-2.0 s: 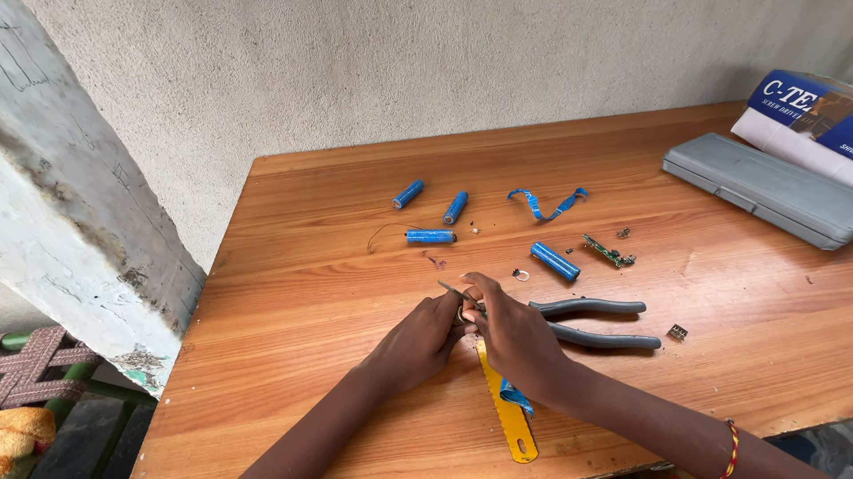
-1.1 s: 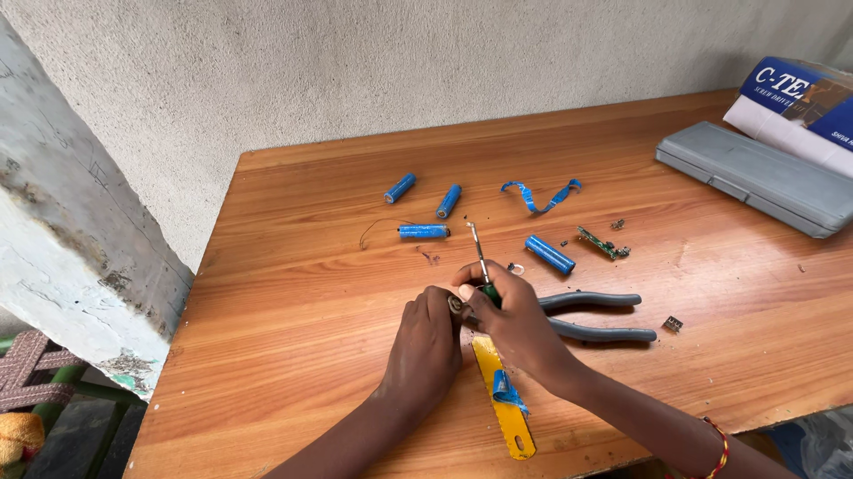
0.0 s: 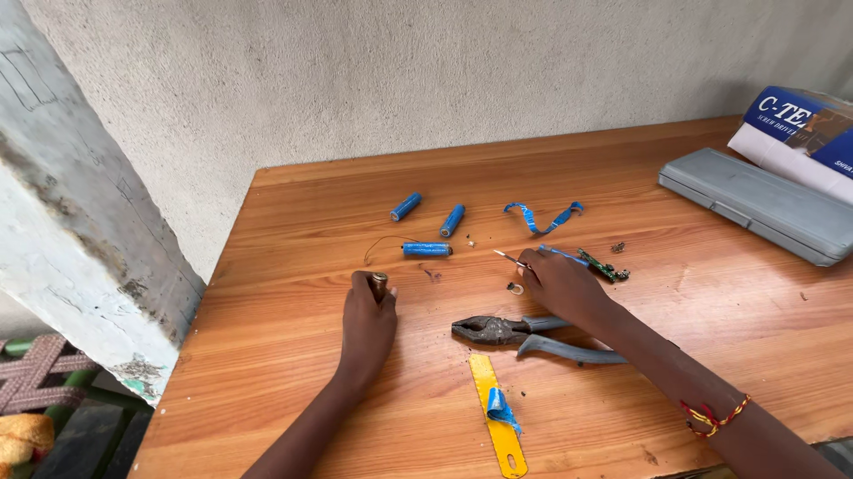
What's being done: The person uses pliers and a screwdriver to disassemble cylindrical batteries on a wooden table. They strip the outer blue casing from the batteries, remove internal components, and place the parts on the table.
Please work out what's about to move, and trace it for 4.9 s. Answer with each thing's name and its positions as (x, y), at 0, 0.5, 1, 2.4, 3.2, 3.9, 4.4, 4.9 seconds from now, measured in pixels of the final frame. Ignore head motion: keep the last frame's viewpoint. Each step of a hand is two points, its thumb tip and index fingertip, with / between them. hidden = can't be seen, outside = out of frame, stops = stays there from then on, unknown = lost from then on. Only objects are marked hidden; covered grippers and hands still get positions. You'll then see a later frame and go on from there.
green-handled screwdriver: (525, 267) (515, 285) (506, 295) (512, 282) (498, 289) (431, 389) (523, 250) (558, 234)
bare gold metal battery: (378, 285) (416, 305) (430, 328) (435, 372) (435, 372) (431, 393) (525, 282) (547, 290)
blue cylindrical battery: (426, 249) (426, 249) (426, 249) (426, 249) (437, 281) (405, 324) (375, 321) (389, 329)
blue cylindrical battery: (564, 255) (540, 297) stops
left hand: (393, 289)/(378, 287) (423, 313)/(413, 294) (407, 285)/(403, 286) (425, 300)/(418, 273) (422, 306)/(431, 283) (404, 349)/(402, 322) (378, 308)/(368, 295) (396, 335)/(393, 309)
right hand: (524, 268)/(528, 265) (506, 288)/(512, 282) (505, 299)/(510, 292) (514, 291)/(520, 291) (504, 298)/(508, 292) (437, 429)/(442, 381) (519, 269)/(526, 257) (548, 235)/(555, 237)

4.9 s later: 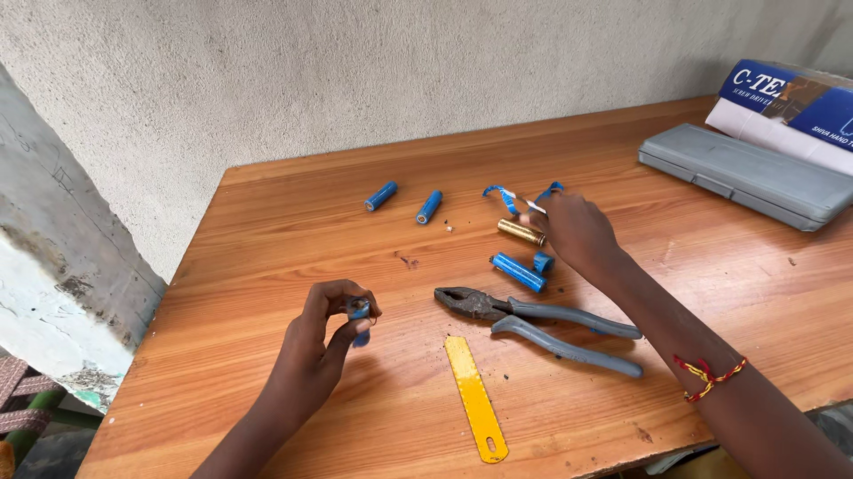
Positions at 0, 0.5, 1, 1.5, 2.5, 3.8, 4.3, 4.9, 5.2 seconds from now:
green-handled screwdriver: (541, 212) (450, 305) (424, 361) (442, 364) (455, 315) (452, 343) (459, 335) (456, 376) (460, 378)
blue cylindrical battery: (359, 321) (374, 332) (389, 355) (408, 361) (374, 340) (395, 364) (401, 370) (398, 364) (405, 372)
thin wire: hidden hidden (366, 353) (378, 348) (412, 334) (349, 334) stops
left hand: (364, 325)/(359, 296) (397, 345)/(375, 308) (397, 369)/(389, 325) (414, 381)/(408, 338) (383, 354)/(377, 325) (411, 380)/(396, 345) (400, 387)/(403, 347) (400, 382)/(402, 343) (405, 390)/(409, 354)
right hand: (530, 214)/(538, 215) (431, 332)/(425, 306) (437, 358)/(412, 340) (434, 356)/(424, 342) (438, 325)/(432, 308) (435, 355)/(430, 339) (423, 364)/(428, 359) (424, 391)/(432, 372) (427, 389)/(434, 358)

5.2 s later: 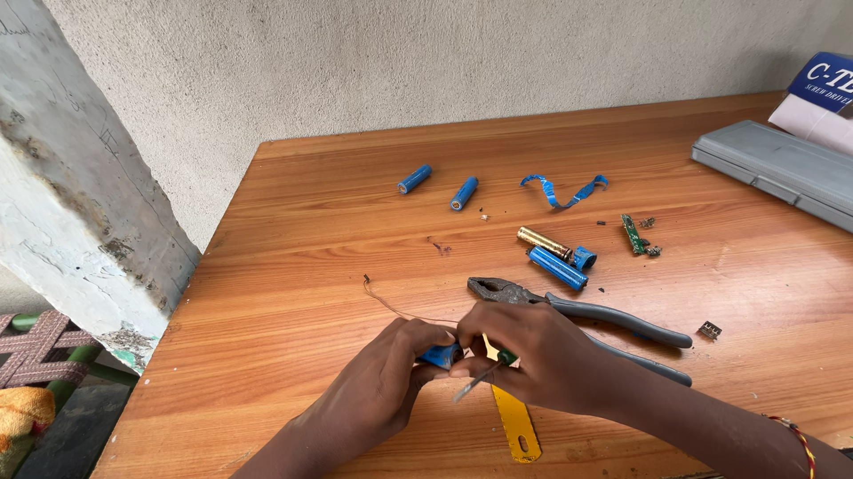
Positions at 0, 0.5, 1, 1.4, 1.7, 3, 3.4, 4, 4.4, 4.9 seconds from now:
green-handled screwdriver: (494, 366) (503, 377) (508, 391) (519, 399) (551, 385) (490, 386) (493, 386) (461, 379) (488, 367) (473, 258)
blue cylindrical battery: (437, 355) (441, 369) (442, 392) (442, 399) (445, 389) (395, 356) (395, 366) (404, 375) (402, 356) (445, 250)
left hand: (436, 373)/(443, 338) (448, 398)/(452, 351) (458, 418)/(456, 383) (453, 426)/(453, 390) (460, 411)/(453, 377) (425, 378)/(399, 342) (432, 387)/(398, 352) (442, 394)/(403, 361) (436, 374)/(400, 340) (463, 261)/(452, 233)
right hand: (460, 375)/(468, 344) (467, 382)/(472, 368) (465, 395)/(486, 407) (471, 404)/(492, 417) (499, 390)/(508, 419) (477, 397)/(437, 366) (480, 400)/(446, 369) (478, 401)/(447, 369) (470, 374)/(447, 350) (476, 267)/(480, 267)

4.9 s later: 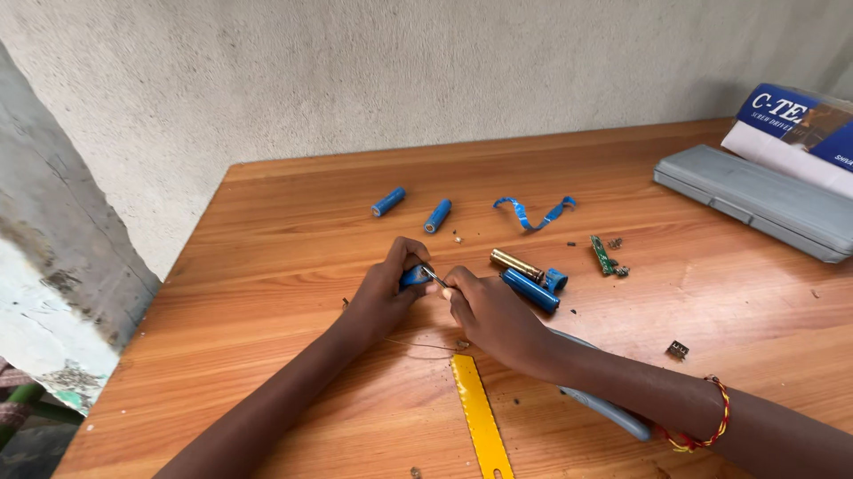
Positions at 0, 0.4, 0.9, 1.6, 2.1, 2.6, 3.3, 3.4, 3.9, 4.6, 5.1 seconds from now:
blue cylindrical battery: (416, 275) (411, 279) (411, 291) (415, 300) (419, 287) (425, 282) (427, 282) (428, 285) (431, 285) (431, 290) (432, 292)
left hand: (434, 286)/(423, 259) (428, 288)/(420, 281) (436, 310)/(416, 295) (437, 316)/(418, 306) (438, 305)/(419, 291) (436, 305)/(424, 280) (443, 303)/(428, 285) (444, 303)/(430, 284) (445, 303)/(431, 286) (441, 313)/(427, 293) (428, 312)/(424, 293)
right hand: (446, 292)/(451, 292) (444, 294)/(451, 291) (464, 322)/(450, 295) (471, 314)/(452, 293) (465, 315)/(458, 300) (445, 291)/(455, 314) (471, 297)/(481, 289) (464, 302)/(476, 292) (461, 304)/(471, 293) (481, 305)/(472, 295) (460, 309)/(468, 303)

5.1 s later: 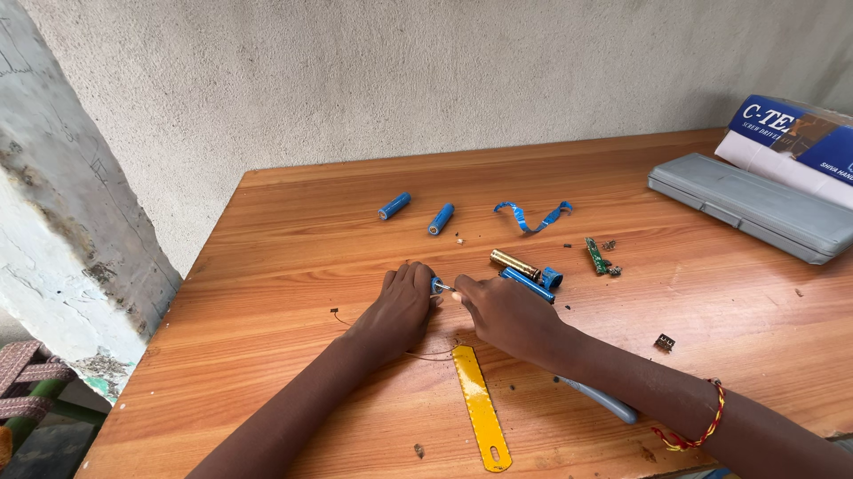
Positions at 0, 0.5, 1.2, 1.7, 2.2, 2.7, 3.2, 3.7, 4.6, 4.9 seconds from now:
green-handled screwdriver: (450, 289) (481, 309) (454, 291) (461, 321) (457, 302) (443, 257) (471, 263) (489, 245) (476, 279) (464, 278)
blue cylindrical battery: (435, 287) (438, 290) (439, 294) (445, 296) (451, 296) (444, 259) (456, 280) (454, 290) (449, 290) (450, 284)
left hand: (430, 306)/(427, 287) (429, 309)/(428, 292) (449, 310)/(442, 287) (456, 319)/(451, 293) (463, 320)/(459, 293) (452, 275)/(448, 256) (459, 297)/(453, 282) (464, 299)/(449, 287) (464, 298)/(448, 281) (459, 293)/(446, 278)
right hand: (460, 301)/(467, 296) (459, 297)/(472, 320) (457, 301)/(448, 283) (461, 302)/(457, 284) (458, 304)/(463, 286) (448, 268)/(460, 253) (462, 285)/(475, 277) (469, 251)/(492, 260) (456, 283)/(460, 270) (456, 284)/(462, 270)

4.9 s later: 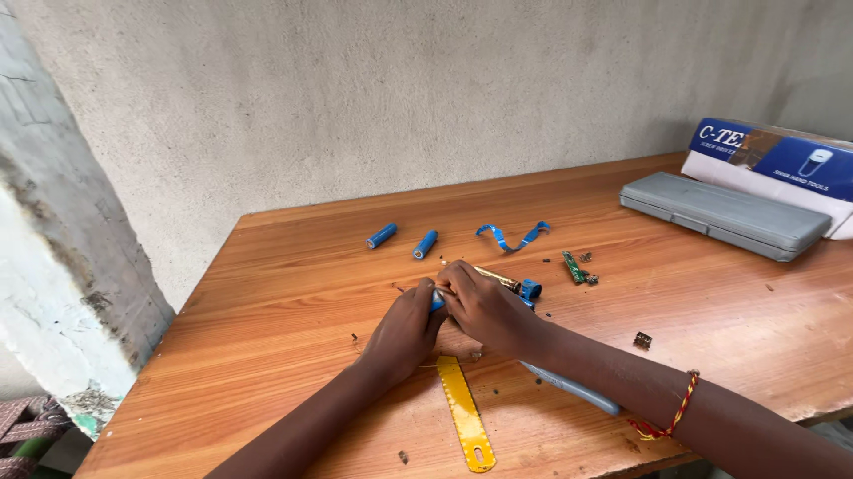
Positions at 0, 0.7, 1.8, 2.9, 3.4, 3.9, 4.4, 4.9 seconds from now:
green-handled screwdriver: (448, 291) (468, 257) (462, 290) (483, 269) (465, 280) (474, 279) (474, 284) (481, 280)
blue cylindrical battery: (436, 301) (449, 295) (441, 296) (441, 291) (422, 290) (429, 289) (434, 295) (442, 298)
left hand: (445, 309)/(432, 295) (440, 303)/(440, 292) (445, 305)/(433, 300) (439, 302)/(434, 294) (418, 296)/(413, 283) (438, 300)/(421, 288) (435, 303)/(428, 292) (425, 303)/(431, 292)
right hand: (440, 298)/(445, 284) (443, 265)/(450, 268) (449, 302)/(450, 281) (447, 266)/(460, 274) (433, 293)/(430, 282) (445, 283)/(440, 274) (448, 287)/(448, 281) (451, 276)/(456, 281)

